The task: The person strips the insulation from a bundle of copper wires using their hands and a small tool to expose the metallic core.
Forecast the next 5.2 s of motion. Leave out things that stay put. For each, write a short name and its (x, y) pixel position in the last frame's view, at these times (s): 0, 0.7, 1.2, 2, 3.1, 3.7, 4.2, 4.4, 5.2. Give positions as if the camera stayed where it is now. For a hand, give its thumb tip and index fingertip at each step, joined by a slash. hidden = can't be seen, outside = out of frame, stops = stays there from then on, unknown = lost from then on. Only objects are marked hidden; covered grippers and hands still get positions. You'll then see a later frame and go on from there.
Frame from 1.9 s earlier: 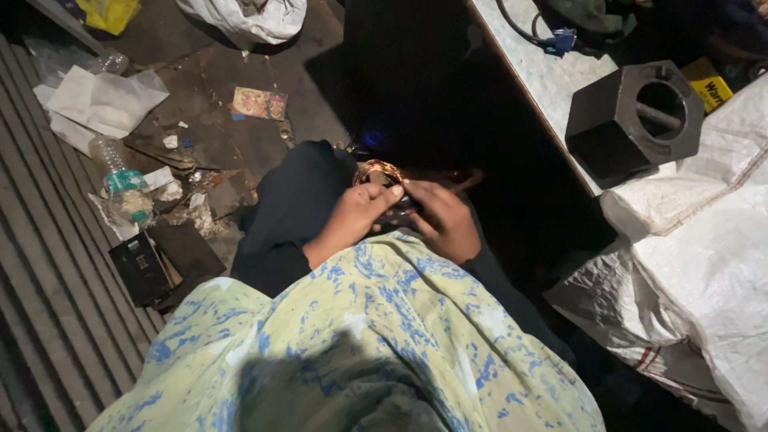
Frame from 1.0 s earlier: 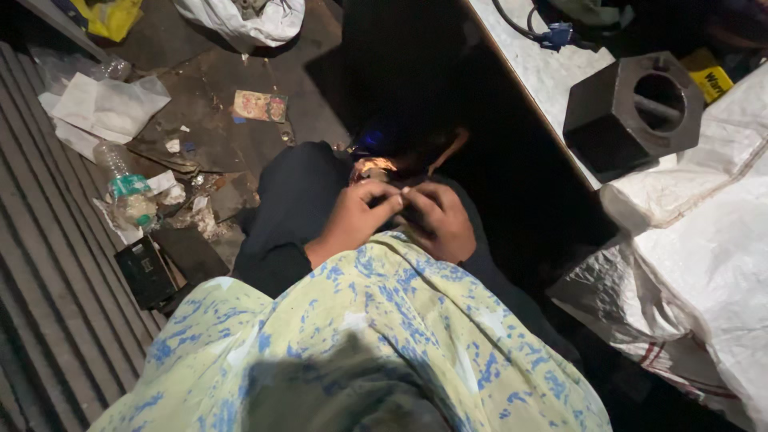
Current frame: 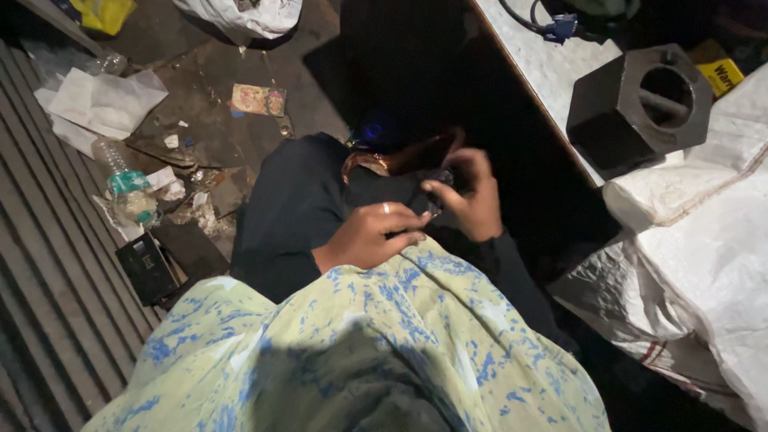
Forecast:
copper wire bundle: (396, 162) (399, 181) (409, 178) (408, 182) (432, 220) (389, 211) (419, 213) (424, 198) (386, 147)
black insulation tape: (437, 192) (441, 184) hidden hidden (443, 242) (452, 238) (447, 227) (443, 210) hidden
left hand: (420, 240)/(426, 221) (392, 195)/(394, 181) (408, 210)/(396, 202) (399, 192)/(395, 192) (422, 225)/(424, 211) (432, 278)/(435, 265) (415, 221)/(418, 206) (413, 210)/(413, 195) (394, 156)/(388, 159)
right hand: (428, 182)/(447, 162) (453, 188)/(460, 172) (403, 210)/(404, 193) (399, 213)/(402, 194) (454, 268)/(456, 248) (442, 226)/(444, 222) (439, 242)/(482, 202) (439, 228)/(458, 195) (383, 218)/(387, 209)

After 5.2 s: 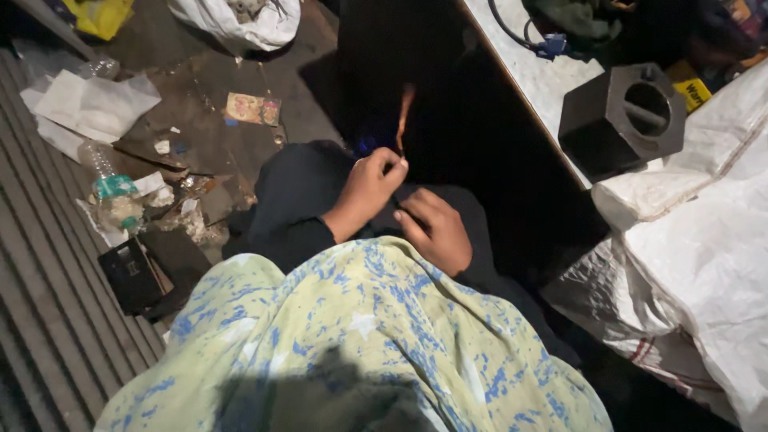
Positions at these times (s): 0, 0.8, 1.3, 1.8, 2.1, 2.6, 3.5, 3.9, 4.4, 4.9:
copper wire bundle: (400, 150) (409, 186) (413, 176) (412, 184) (427, 187) (427, 177) (428, 179) (421, 170) (434, 190) (415, 164)
black insulation tape: hidden (430, 207) (428, 206) (427, 204) (445, 220) (425, 193) (431, 203) (417, 201) (414, 207) (411, 213)
left hand: (408, 158)/(400, 161) (428, 221)/(419, 182) (407, 184)/(405, 182) (406, 193)/(406, 176) (417, 191)/(418, 183) (424, 208)/(423, 175) (418, 185)/(419, 179) (408, 174)/(411, 173) (431, 202)/(426, 193) (409, 169)/(406, 171)
right hand: (397, 217)/(401, 209) (428, 180)/(416, 196) (442, 202)/(441, 193) (433, 213)/(433, 196) (450, 223)/(447, 211) (439, 186)/(437, 173) (418, 207)/(426, 198) (417, 214)/(417, 194) (406, 211)/(405, 190) (396, 216)/(414, 223)

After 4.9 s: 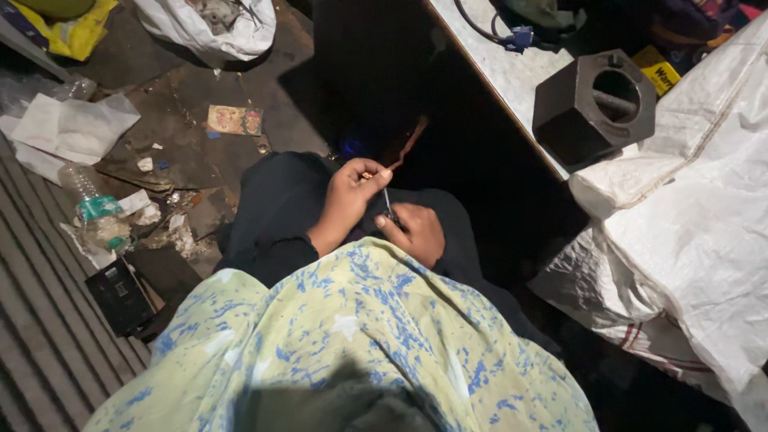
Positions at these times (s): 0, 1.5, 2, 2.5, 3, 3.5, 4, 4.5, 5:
copper wire bundle: (392, 167) (402, 190) (383, 175) (410, 183) (408, 184) (388, 161) (374, 153) (381, 176) (421, 195)
black insulation tape: (391, 216) hidden (392, 198) (453, 192) (430, 201) (412, 208) (396, 215) hidden hidden
left hand: (386, 173)/(384, 174) (392, 204)/(392, 194) (372, 188)/(371, 186) (400, 201)/(399, 193) (390, 198)/(392, 187) (369, 175)/(372, 172) (350, 160)/(357, 162) (417, 208)/(423, 203) (408, 207)/(416, 200)
right hand: (376, 221)/(395, 226) (400, 210)/(394, 194) (390, 213)/(389, 203) (481, 169)/(476, 164) (465, 200)/(456, 200) (398, 198)/(396, 190) (405, 226)/(406, 215) (409, 128)/(395, 93) (411, 204)/(421, 162)

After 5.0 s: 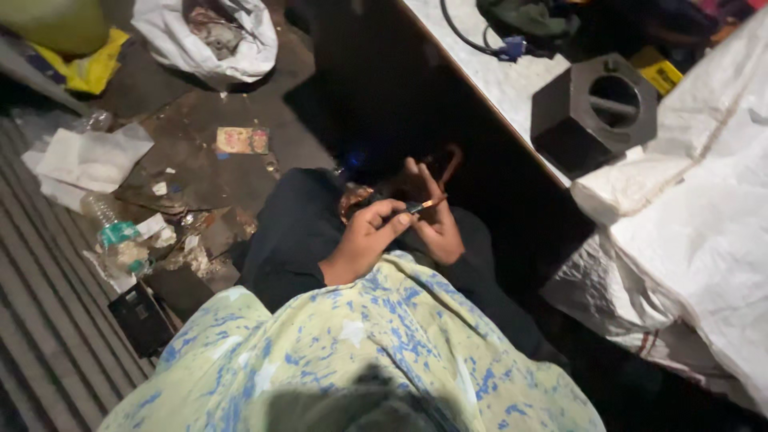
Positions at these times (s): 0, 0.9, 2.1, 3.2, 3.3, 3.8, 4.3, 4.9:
copper wire bundle: (416, 206) (385, 175) (418, 206) (384, 211) (369, 211) (409, 210) (407, 225) (407, 209)
black insulation tape: hidden (412, 213) hidden hidden hidden hidden hidden (465, 223)
left hand: (404, 219)/(412, 212) (373, 188)/(378, 188) (400, 223)/(409, 232) (421, 236)/(424, 234) (417, 235)/(407, 243) (392, 222)/(405, 225) (397, 241)/(401, 256) (388, 217)/(393, 210)
right hand: (407, 216)/(416, 175) (425, 239)/(433, 202) (402, 208)/(397, 197) (418, 141)/(393, 119) (401, 176)/(379, 151) (397, 221)/(395, 192) (390, 219)/(390, 196) (511, 235)/(497, 218)

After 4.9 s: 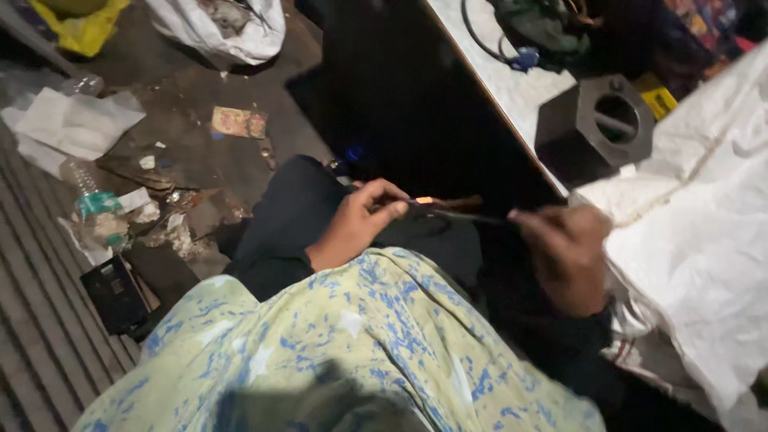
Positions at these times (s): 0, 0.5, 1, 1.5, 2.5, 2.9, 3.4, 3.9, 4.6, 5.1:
copper wire bundle: (420, 200) (419, 193) (418, 209) (416, 207) (372, 190) (413, 196) (420, 209) (424, 215) (357, 140) (352, 164)
black insulation tape: (480, 218) hidden hidden hidden hidden hidden hidden (415, 205) (438, 223) (473, 190)
left hand: (401, 207)/(405, 201) (402, 204)/(409, 199) (402, 218)/(411, 226) (406, 222)/(412, 230) (405, 217)/(397, 205) (405, 215)/(406, 194) (408, 226)/(418, 229) (414, 233)/(419, 245) (344, 154)/(351, 149) (352, 171)/(364, 174)
right hand: (526, 233)/(514, 215) (443, 201)/(435, 174) (392, 218)/(389, 188) (392, 205)/(392, 173) (401, 98)/(370, 45) (418, 227)/(407, 224) (401, 220)/(403, 179) (405, 185)/(397, 166) (436, 232)/(445, 220) (495, 148)/(487, 161)

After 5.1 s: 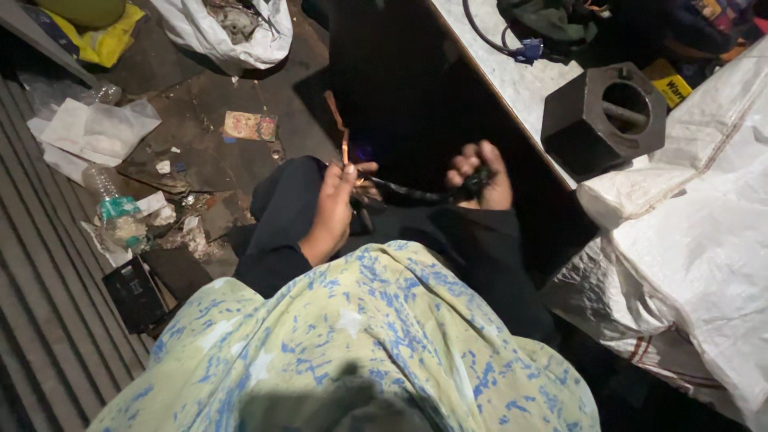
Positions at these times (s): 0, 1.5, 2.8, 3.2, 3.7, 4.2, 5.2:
copper wire bundle: (348, 162) (392, 180) (397, 180) (395, 176) (380, 166) (382, 171) (393, 171)
black insulation tape: (470, 185) (399, 221) (438, 187) (432, 188) (406, 195) (418, 191) (399, 192)
left hand: (349, 168)/(361, 171) (385, 196)/(400, 195) (389, 199)/(402, 189) (383, 194)/(397, 188) (373, 186)/(382, 178) (376, 189)/(386, 184) (385, 198)/(389, 181)
right hand: (492, 142)/(484, 155) (407, 231)/(397, 199) (456, 175)/(444, 170) (409, 189)/(428, 182) (414, 188)/(416, 183) (408, 195)/(411, 172) (393, 205)/(401, 178)

